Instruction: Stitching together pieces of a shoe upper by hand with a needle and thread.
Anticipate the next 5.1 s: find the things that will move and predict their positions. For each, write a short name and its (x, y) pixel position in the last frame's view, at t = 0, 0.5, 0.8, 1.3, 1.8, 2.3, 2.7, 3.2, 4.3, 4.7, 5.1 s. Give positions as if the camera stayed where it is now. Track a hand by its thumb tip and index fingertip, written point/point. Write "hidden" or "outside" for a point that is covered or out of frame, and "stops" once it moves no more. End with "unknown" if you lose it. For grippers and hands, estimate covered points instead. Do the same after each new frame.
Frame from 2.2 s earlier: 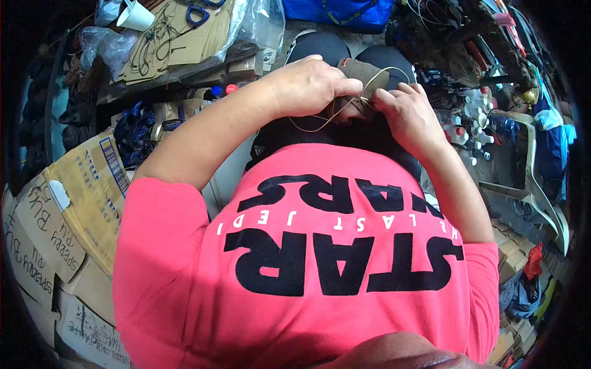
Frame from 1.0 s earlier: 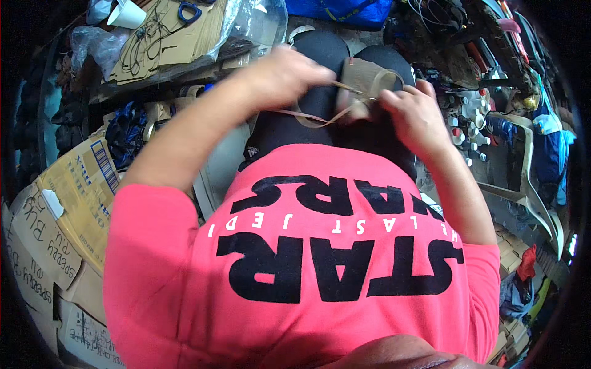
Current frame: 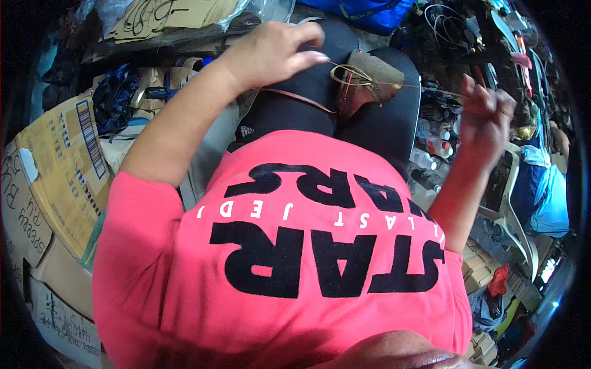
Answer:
brown leather shoe upper: (369, 81) (369, 81) (369, 81) (368, 88) (373, 92) (376, 92) (375, 92) (371, 88) (368, 88) stops
tan thread with needles: (366, 82) (362, 79) (366, 87) (366, 87) (379, 104) (384, 103) (382, 101) (373, 95) (372, 94) stops
left hand: (321, 60)/(316, 42) (237, 43)/(216, 39) (302, 42)/(312, 18) (361, 77)/(382, 48) (364, 84)/(374, 59) (364, 84)/(377, 59) (366, 84)/(374, 60) (325, 26)/(345, 23) (341, 82)/(360, 82) (348, 77)/(362, 79) (345, 90)/(360, 82)
right hand: (510, 101)/(501, 102) (444, 132)/(451, 145) (430, 114)/(436, 108) (380, 89)/(408, 70) (398, 126)/(397, 118) (397, 112)/(397, 103) (395, 112)/(392, 103) (384, 117)/(383, 105) (390, 108)/(380, 96) (384, 106)/(379, 92) (375, 106)/(377, 91)

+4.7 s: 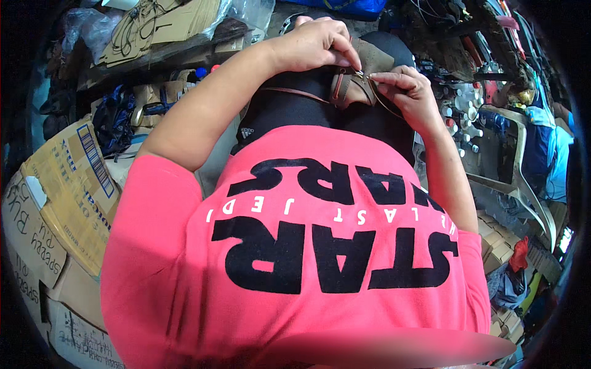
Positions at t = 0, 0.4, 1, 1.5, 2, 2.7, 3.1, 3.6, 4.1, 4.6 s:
left hand: (340, 65)/(355, 65) (340, 78)/(353, 68) (335, 62)/(331, 58) (294, 54)/(310, 53) outside (353, 53)/(361, 34) (354, 60)/(362, 40) (350, 61)/(360, 35) (355, 68)/(359, 41) (360, 70)/(362, 43)
right hand: (382, 89)/(374, 76) (372, 91)/(372, 75) (384, 86)/(388, 83) (401, 93)/(394, 86) (457, 57)/(445, 58) (394, 91)/(391, 81) (391, 84)/(389, 75) (386, 83)/(383, 73) (386, 87)/(379, 76) (380, 85)/(380, 80)

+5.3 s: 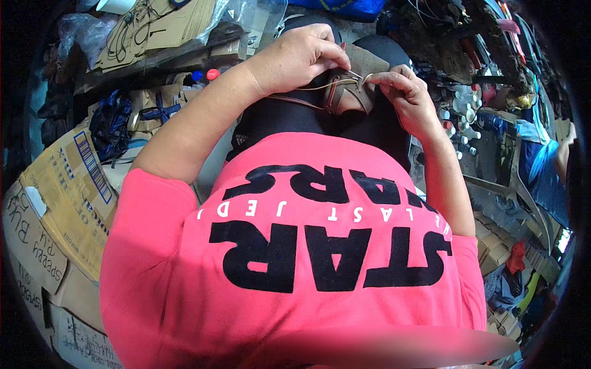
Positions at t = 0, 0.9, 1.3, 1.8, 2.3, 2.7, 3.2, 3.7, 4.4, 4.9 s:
left hand: (332, 64)/(345, 65) (329, 59)/(346, 65) (326, 70)/(343, 71) (326, 73)/(340, 73) (339, 74)/(349, 71) (347, 76)/(345, 70) (341, 72)/(346, 65) (242, 61)/(253, 59) (199, 23)/(198, 30) (346, 76)/(366, 50)
right hand: (387, 90)/(371, 79) (387, 94)/(369, 79) (383, 95)/(368, 79) (382, 96)/(369, 81) (376, 94)/(367, 81) (361, 88)/(364, 80) (376, 87)/(378, 83) (428, 115)/(426, 113) (475, 106)/(469, 111) (388, 102)/(388, 95)

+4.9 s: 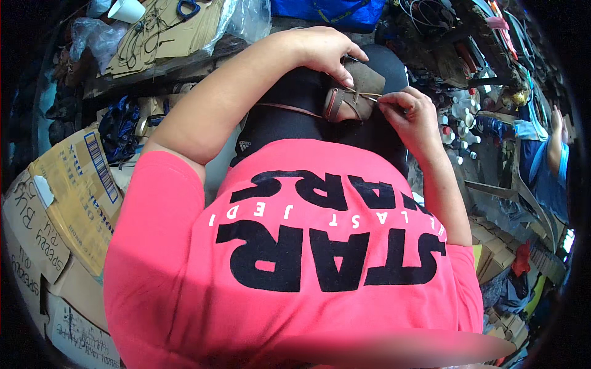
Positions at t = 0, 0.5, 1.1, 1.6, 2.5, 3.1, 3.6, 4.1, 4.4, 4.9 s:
left hand: (343, 84)/(361, 58) (346, 86)/(366, 47) (346, 87)/(363, 55) (347, 87)/(362, 55) (346, 86)/(356, 63) (337, 64)/(344, 48) (329, 84)/(336, 78) (329, 87)/(341, 84) stops
right hand: (384, 107)/(383, 100) (379, 98)/(378, 89) (381, 102)/(378, 93) (380, 100)/(375, 93) (374, 102)/(369, 93) (372, 109)/(366, 98) (380, 102)/(365, 91) (378, 102)/(364, 89) (374, 100)/(363, 87) (372, 100)/(363, 87)

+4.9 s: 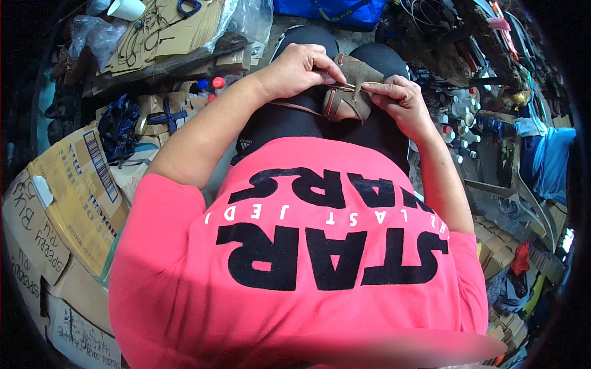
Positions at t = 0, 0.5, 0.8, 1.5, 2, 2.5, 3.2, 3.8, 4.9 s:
brown leather shoe upper: (352, 88) (351, 88) (351, 90) (354, 89) (350, 88) (350, 88) (360, 102) stops
tan thread with needles: (356, 89) (354, 89) (354, 91) (358, 89) (354, 88) (354, 84) (354, 84) (366, 101) (362, 103)
left hand: (332, 83)/(344, 80) (334, 83)/(341, 78) (345, 88)/(342, 80) (334, 89)/(338, 88) (276, 19)/(280, 26) (246, 24)/(249, 25) (349, 96)/(358, 71) stops
right hand: (374, 99)/(365, 86) (368, 100)/(364, 86) (359, 94)/(361, 84) (375, 99)/(371, 96) (449, 62)/(436, 61) (440, 83)/(436, 85) (397, 99)/(393, 82) (380, 111)/(379, 103) (377, 109)/(374, 102)

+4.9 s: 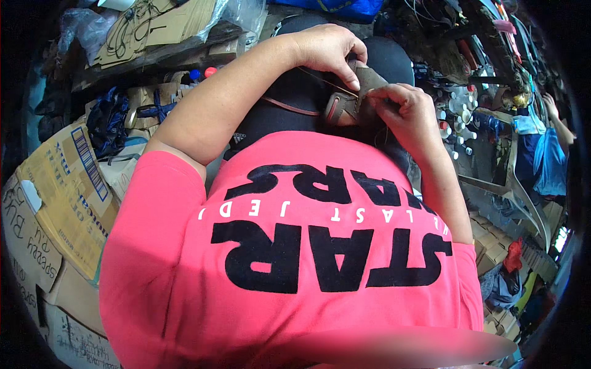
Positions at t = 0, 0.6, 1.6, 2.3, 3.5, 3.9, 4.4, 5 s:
left hand: (351, 87)/(356, 65) (352, 88)/(356, 66) (349, 87)/(354, 64) (327, 62)/(352, 53) (338, 84)/(346, 83) (337, 84)/(344, 82) (338, 89)/(348, 87) (330, 86)/(346, 86)

